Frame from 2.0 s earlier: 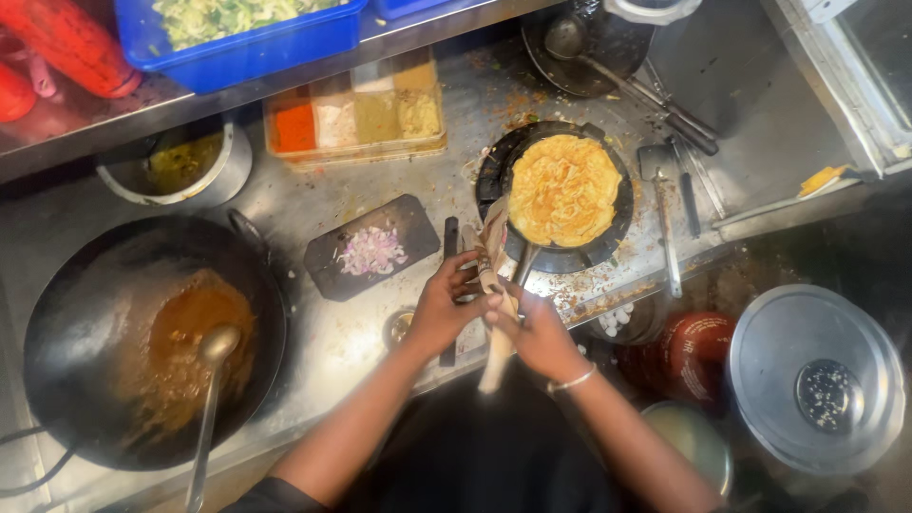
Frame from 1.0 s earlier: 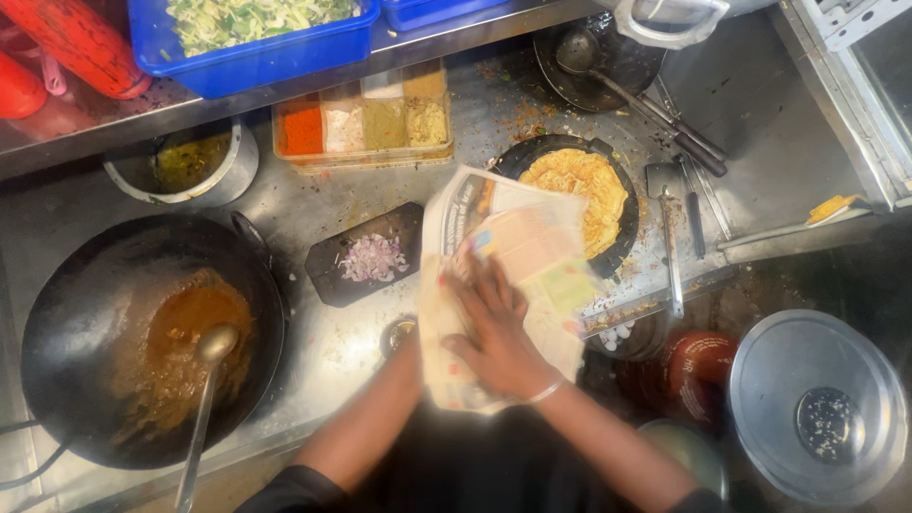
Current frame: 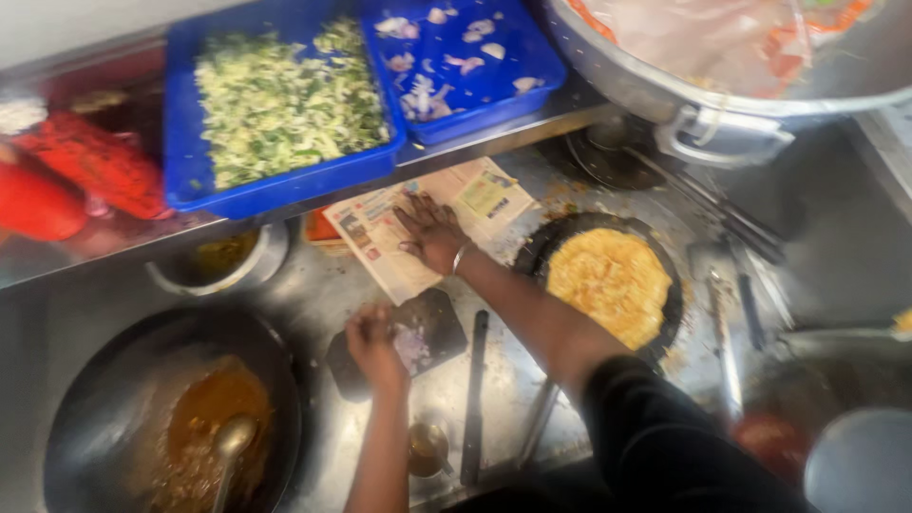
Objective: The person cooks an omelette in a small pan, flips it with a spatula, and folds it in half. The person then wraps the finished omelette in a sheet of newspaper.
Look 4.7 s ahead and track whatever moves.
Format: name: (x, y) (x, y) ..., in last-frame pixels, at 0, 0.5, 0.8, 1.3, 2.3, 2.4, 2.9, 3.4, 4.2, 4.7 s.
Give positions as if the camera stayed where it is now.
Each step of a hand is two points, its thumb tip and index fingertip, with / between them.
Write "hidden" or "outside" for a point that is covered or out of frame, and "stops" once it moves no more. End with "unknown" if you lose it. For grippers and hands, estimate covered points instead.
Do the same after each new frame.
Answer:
newspaper sheet: (428, 221) (456, 215) stops
omelette: (608, 285) (608, 285) (608, 285) (608, 285) (629, 283) (639, 278) (604, 312) (593, 350) (600, 297) (600, 298)
long metal spatula: (720, 325) (720, 325) (757, 319) (786, 395) (799, 391) (788, 382) (750, 382) (782, 380) (734, 352) (653, 361)
small black frying pan: (606, 291) (606, 291) (629, 297) (637, 299) (652, 304) (671, 306) (668, 334) (651, 362) (644, 347) (638, 312)
left hand: (380, 312)/(371, 310) (554, 435)/(541, 409) (568, 441)/(554, 404) (585, 413)/(573, 405) (557, 447)/(550, 423) (573, 458)/(565, 430) (587, 497)/(575, 473) outside/(542, 501) (554, 511)/(546, 495) (589, 451)/(583, 441)
right hand: (401, 246)/(397, 208) (691, 413)/(754, 399) (730, 369)/(754, 369) (769, 457)/(775, 443) (824, 451)/(814, 428) (801, 447)/(791, 425) (803, 424)/(787, 407) (882, 429)/(865, 413) (823, 398)/(810, 384) (655, 419)/(646, 422)

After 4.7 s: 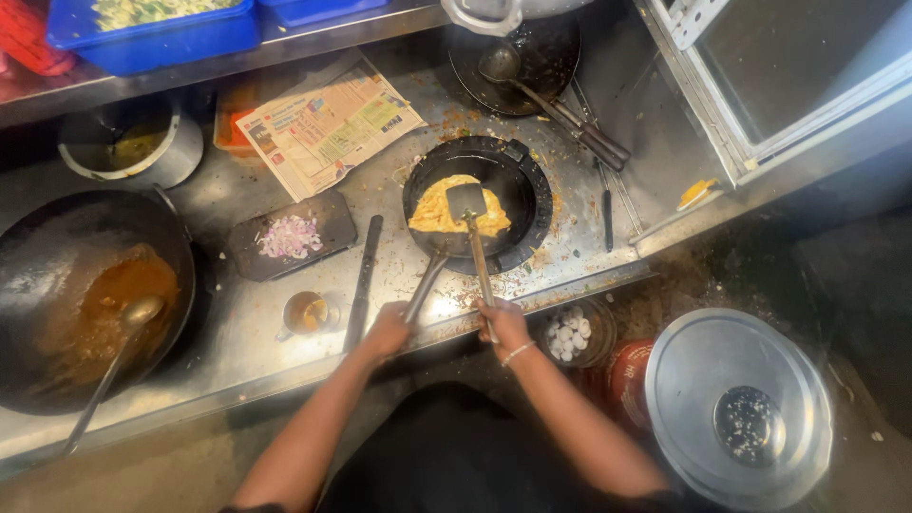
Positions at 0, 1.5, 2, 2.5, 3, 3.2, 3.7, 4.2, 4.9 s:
omelette: (453, 208) (463, 203) (463, 203) (463, 203) (457, 200) (458, 202) (461, 204) (475, 155) (468, 190)
long metal spatula: (476, 249) (481, 260) (481, 260) (481, 260) (521, 224) (552, 236) (505, 263) (516, 216) (476, 236)
left hand: (420, 330)/(418, 323) (420, 336)/(418, 339) (414, 337)/(414, 344) (418, 330)/(418, 337) (424, 312)/(426, 306) (416, 295)/(420, 287) (431, 328)/(435, 316) (426, 325)/(429, 326) (426, 325)/(427, 326)
right hand: (476, 301)/(473, 306) (475, 304)/(478, 295) (482, 307)/(485, 297) (513, 318)/(502, 325) (540, 291)/(542, 275) (580, 301)/(578, 282) (520, 306)/(521, 312) (542, 268)/(543, 256) (491, 289)/(489, 265)

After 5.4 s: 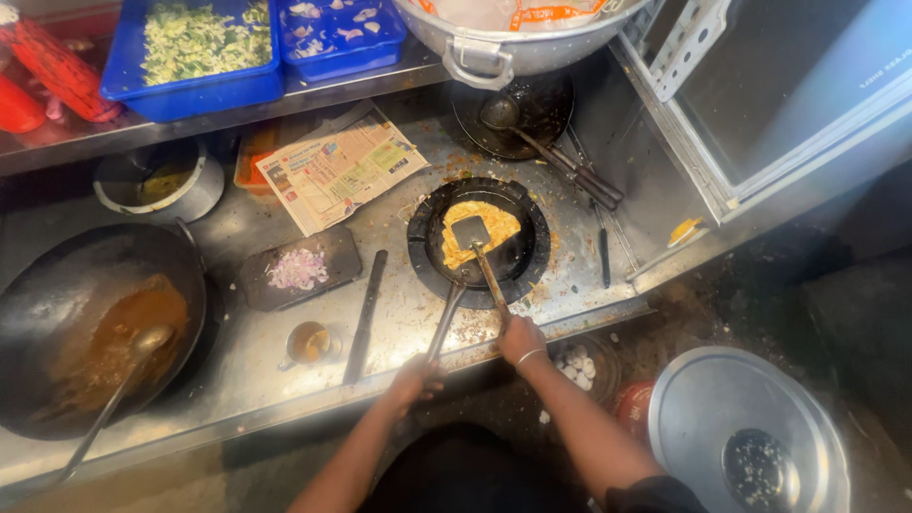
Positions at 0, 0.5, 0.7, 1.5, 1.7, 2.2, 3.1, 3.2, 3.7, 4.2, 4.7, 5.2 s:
newspaper sheet: (341, 168) (341, 168) (341, 168) (341, 168) (341, 168) (341, 168) (341, 168) (341, 168) (341, 168) (341, 168) (319, 174) (327, 176)
long metal spatula: (487, 274) (491, 270) (507, 270) (484, 292) (504, 273) (509, 265) (508, 302) (504, 287) (543, 254) (496, 286) (512, 291) (483, 281)
left hand: (436, 361)/(440, 365) (437, 360)/(440, 364) (437, 360)/(440, 365) (437, 364)/(436, 371) (434, 363)/(435, 369) (433, 362)/(435, 371) (435, 365)/(438, 375) (439, 368)/(442, 376) (425, 376)/(425, 386) (337, 283)/(337, 282) (304, 206)/(262, 210) (309, 216)/(278, 211)
right hand: (504, 325)/(502, 308) (511, 321)/(507, 300) (526, 319)/(523, 304) (498, 333)/(497, 314) (516, 317)/(514, 299) (524, 321)/(521, 297) (520, 357)/(527, 355) (509, 332)/(516, 323) (568, 323)/(565, 294) (496, 345)/(499, 314) (510, 360)/(515, 333) (486, 327)/(486, 305)

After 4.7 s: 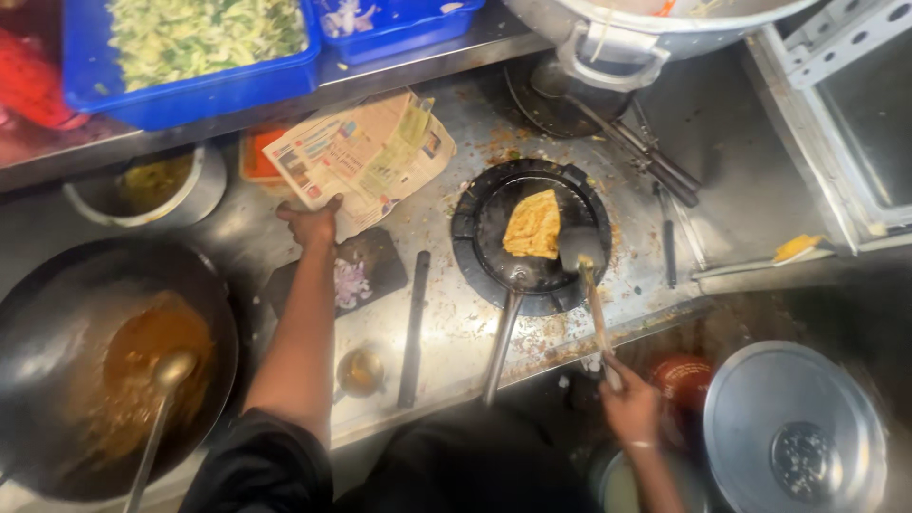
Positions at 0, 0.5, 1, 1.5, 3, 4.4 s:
newspaper sheet: (359, 162) (367, 163) (344, 168) (347, 166) (392, 373) outside
omelette: (533, 225) (528, 214) (419, 159) (361, 190) (388, 363) hidden
long metal spatula: (593, 302) (552, 287) (470, 243) (560, 285) (546, 265) (546, 265)
left hand: (340, 201)/(284, 205) (344, 212)/(302, 204) (334, 212)/(318, 199) (323, 217)/(314, 207) (329, 375)/(348, 334) (356, 453)/(377, 402)
right hand: (604, 384)/(607, 355) (567, 342)/(565, 318) (492, 298)/(491, 279) (564, 342)/(574, 326) (495, 312)/(481, 309) outside

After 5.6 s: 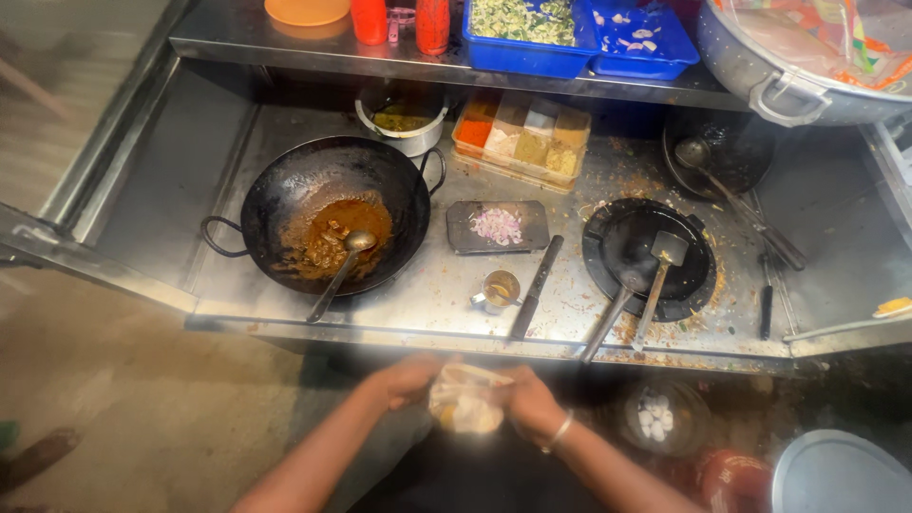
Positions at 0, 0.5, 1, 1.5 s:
newspaper sheet: (467, 398) (451, 424) (445, 423) (245, 315)
left hand: (460, 358)/(472, 373) (451, 423)/(457, 425) (447, 426)/(449, 417) (230, 311)/(237, 313)
right hand: (485, 389)/(480, 375) (469, 420)/(461, 414) (472, 409)/(472, 405) (583, 332)/(564, 344)

